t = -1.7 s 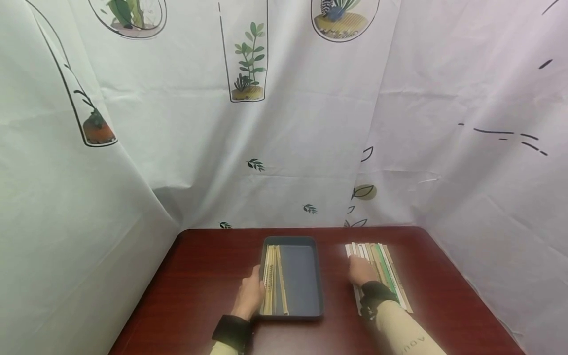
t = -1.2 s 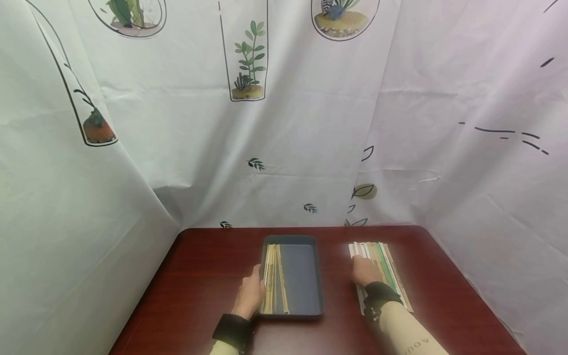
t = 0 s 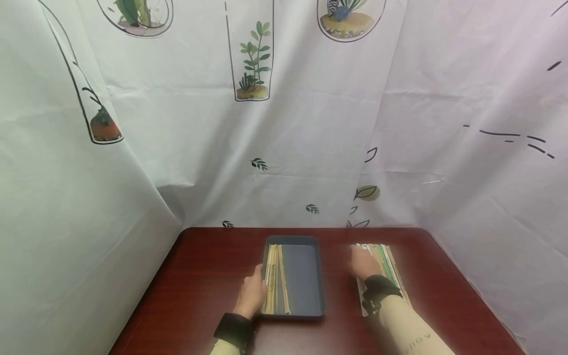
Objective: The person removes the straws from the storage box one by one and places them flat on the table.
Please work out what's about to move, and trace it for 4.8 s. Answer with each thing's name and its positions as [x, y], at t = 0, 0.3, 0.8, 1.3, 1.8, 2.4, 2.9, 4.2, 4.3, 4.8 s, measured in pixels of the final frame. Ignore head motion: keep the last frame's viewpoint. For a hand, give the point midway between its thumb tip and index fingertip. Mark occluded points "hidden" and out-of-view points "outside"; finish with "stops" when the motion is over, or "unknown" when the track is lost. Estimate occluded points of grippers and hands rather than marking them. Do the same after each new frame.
tan paper-wrapped straw: [284, 279] [284, 279] [284, 279] [284, 279] [284, 279] [281, 279] [285, 279] [327, 253] [331, 255] [348, 272]
right hand: [352, 261] [332, 250] [294, 251] [275, 270] [276, 276] [277, 277] [280, 276] [325, 253] [328, 254] [346, 267]

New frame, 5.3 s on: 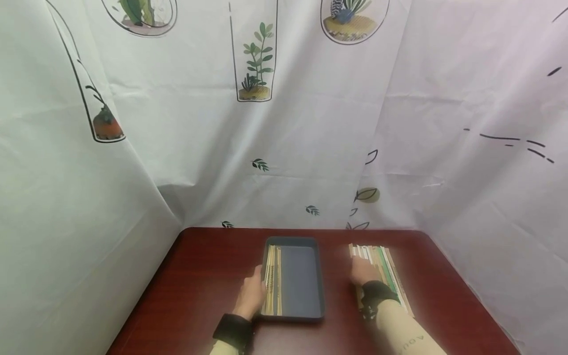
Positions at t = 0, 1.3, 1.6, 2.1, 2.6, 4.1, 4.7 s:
right hand: [354, 272] [352, 264] [342, 255] [301, 255] [277, 267] [275, 278] [273, 277]

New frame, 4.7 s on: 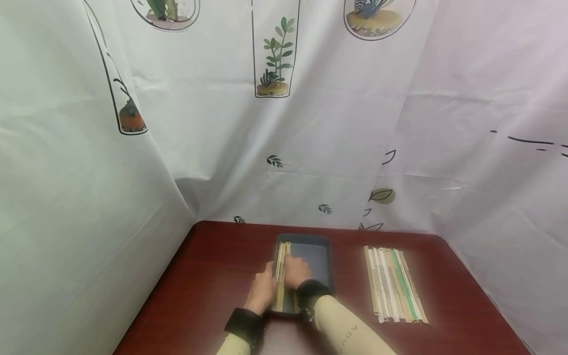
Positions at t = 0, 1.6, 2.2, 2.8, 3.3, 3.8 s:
tan paper-wrapped straw: [291, 277] hidden hidden [373, 283] stops

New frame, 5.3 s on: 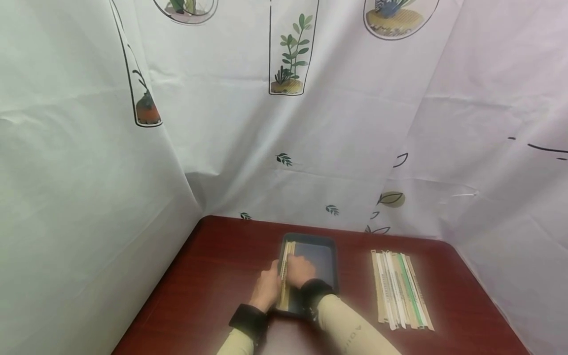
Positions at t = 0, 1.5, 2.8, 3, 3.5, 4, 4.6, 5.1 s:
tan paper-wrapped straw: [289, 276] [311, 262] [370, 265] [372, 272] [375, 281] stops
right hand: [286, 274] [311, 262] [371, 262] [375, 268] [377, 276] [378, 278] [378, 277] [365, 258]

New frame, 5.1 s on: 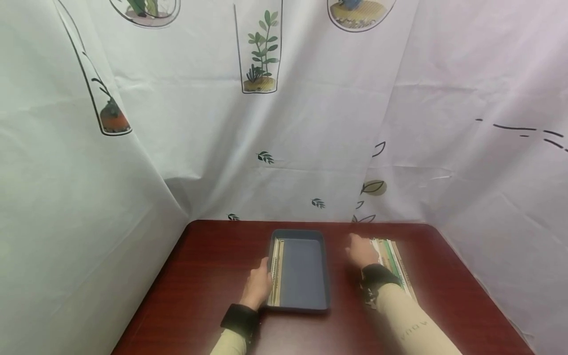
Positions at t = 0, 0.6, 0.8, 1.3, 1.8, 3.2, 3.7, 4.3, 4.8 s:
thin tan straw: hidden hidden hidden hidden hidden [280, 274] [282, 273] [301, 259] [322, 254]
right hand: [352, 248] [311, 246] [300, 249] [281, 260] [274, 272] [274, 271] [276, 271] [297, 252] [320, 250]

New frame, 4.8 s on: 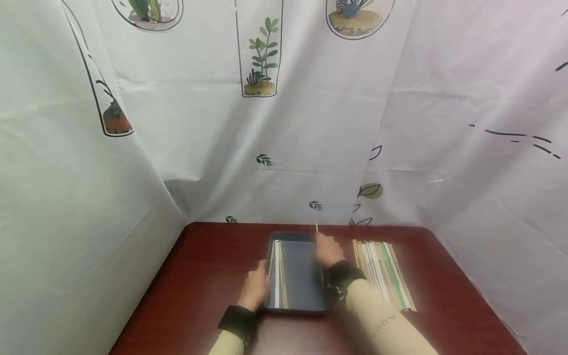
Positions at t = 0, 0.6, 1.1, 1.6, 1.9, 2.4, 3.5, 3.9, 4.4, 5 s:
thin tan straw: [320, 255] [343, 259] [351, 272] [356, 276] stops
right hand: [318, 251] [337, 257] [346, 263] [356, 269] [360, 270] [361, 271] [323, 248] [301, 249] [285, 268] [280, 273]

